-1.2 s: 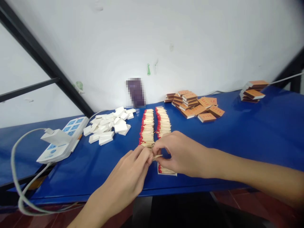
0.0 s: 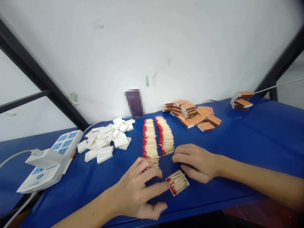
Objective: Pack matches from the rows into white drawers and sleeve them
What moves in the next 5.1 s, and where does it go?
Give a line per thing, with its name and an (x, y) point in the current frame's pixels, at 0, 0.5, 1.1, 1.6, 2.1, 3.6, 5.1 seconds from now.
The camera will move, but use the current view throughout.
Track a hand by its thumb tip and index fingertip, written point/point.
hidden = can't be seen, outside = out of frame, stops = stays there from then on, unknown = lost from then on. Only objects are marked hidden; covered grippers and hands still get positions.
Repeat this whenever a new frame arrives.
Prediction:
white matchbox drawer: (177, 182) (175, 190) (175, 185) (174, 185) (174, 186) (170, 191) (162, 186)
left hand: (164, 199)/(170, 187) (164, 192)/(174, 183) (173, 192)/(168, 181) (135, 114)/(130, 118) unknown
right hand: (183, 166)/(175, 168) (181, 168)/(178, 171) (178, 180)/(182, 176) (176, 178)/(184, 179) (176, 178)/(185, 178) (185, 195)/(166, 186) (174, 197)/(161, 186)

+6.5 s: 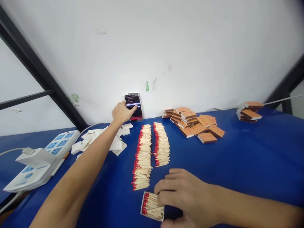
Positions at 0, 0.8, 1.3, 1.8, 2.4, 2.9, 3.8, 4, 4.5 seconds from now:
white matchbox drawer: (152, 206) (156, 204) (159, 201) (159, 199) (159, 199) (159, 199) (162, 205) stops
left hand: (136, 105)/(128, 106) (124, 114)/(124, 114) (131, 178)/(118, 189) (130, 190)/(129, 204) (136, 192)/(141, 186) (136, 192)/(140, 191) (133, 193)/(139, 192) (134, 195)/(137, 197) (136, 198)/(139, 194)
right hand: outside/(165, 207) (168, 225)/(163, 206) (173, 221)/(157, 191) (173, 216)/(157, 189) (172, 219)/(154, 188) (175, 225)/(154, 191) (176, 227)/(155, 198) (174, 225)/(154, 197) outside/(149, 195)

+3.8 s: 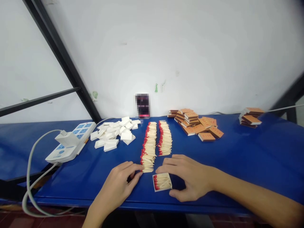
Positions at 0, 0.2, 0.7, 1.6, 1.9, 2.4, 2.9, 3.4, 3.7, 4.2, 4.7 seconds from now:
right hand: (172, 197)/(157, 176) (171, 195)/(157, 175) (172, 202)/(153, 173) (168, 196)/(155, 171) (166, 193)/(154, 171) (166, 194)/(154, 170) (166, 193)/(155, 172) stops

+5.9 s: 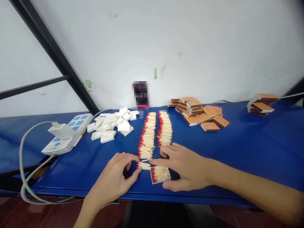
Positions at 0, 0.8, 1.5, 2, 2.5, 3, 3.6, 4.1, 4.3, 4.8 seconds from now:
white matchbox drawer: (160, 174) (160, 173) (162, 173) (160, 170) (160, 171) (159, 170) stops
right hand: (164, 188)/(151, 164) (164, 183)/(160, 168) (169, 181)/(166, 177) (167, 176)/(162, 177) (167, 175)/(159, 172) (165, 174)/(160, 175) (165, 176)/(159, 174) (166, 171)/(158, 171) (166, 172)/(159, 170) (166, 172)/(163, 173)

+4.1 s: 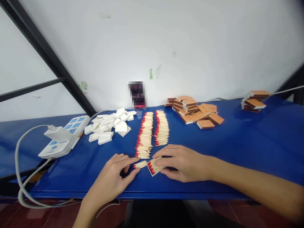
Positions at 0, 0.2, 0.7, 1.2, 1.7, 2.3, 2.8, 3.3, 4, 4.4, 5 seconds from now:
small bunch of red-tipped matches: (140, 165) (140, 165) (140, 165) (140, 165) (140, 169) stops
left hand: (138, 168)/(141, 162) (138, 168)/(141, 163) (138, 168)/(140, 162) (137, 168)/(139, 166) (138, 171)/(138, 171) (138, 171)/(139, 171) (137, 171)/(140, 171) (138, 170)/(139, 173) stops
right hand: (163, 170)/(155, 170) (163, 171)/(157, 169) (163, 170)/(160, 172) (163, 170)/(159, 171) (165, 173)/(157, 169) (165, 171)/(157, 169) (165, 172)/(157, 169) (165, 172)/(158, 169) (165, 171)/(158, 169) (165, 172)/(156, 169) (164, 171)/(148, 158)

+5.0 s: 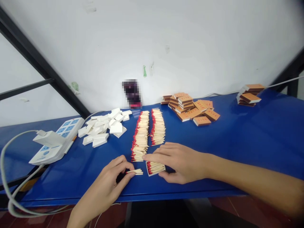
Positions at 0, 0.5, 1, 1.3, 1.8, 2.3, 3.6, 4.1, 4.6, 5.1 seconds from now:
small bunch of red-tipped matches: (135, 172) (136, 172) (151, 165) (153, 165) hidden hidden hidden hidden hidden hidden
orange matchbox sleeve: (202, 121) (202, 121) (202, 121) (202, 121) (202, 121) (202, 121) (183, 122) (183, 137) (170, 165) (165, 164)
left hand: (133, 171)/(134, 177) (134, 176)/(137, 173) (149, 168)/(151, 171) (152, 169)/(152, 171) (143, 174)/(144, 176) (143, 174)/(146, 173) (146, 178)/(148, 177) (146, 180)/(151, 173) (146, 179)/(152, 172) (145, 177)/(151, 172)
right hand: (161, 172)/(143, 160) (161, 172)/(143, 160) (161, 172)/(143, 147) (160, 173)/(144, 148) (159, 175)/(152, 171) (158, 175)/(152, 173) (176, 136)/(179, 137) (184, 139)/(179, 135) (182, 171)/(168, 170) (173, 169)/(157, 164)

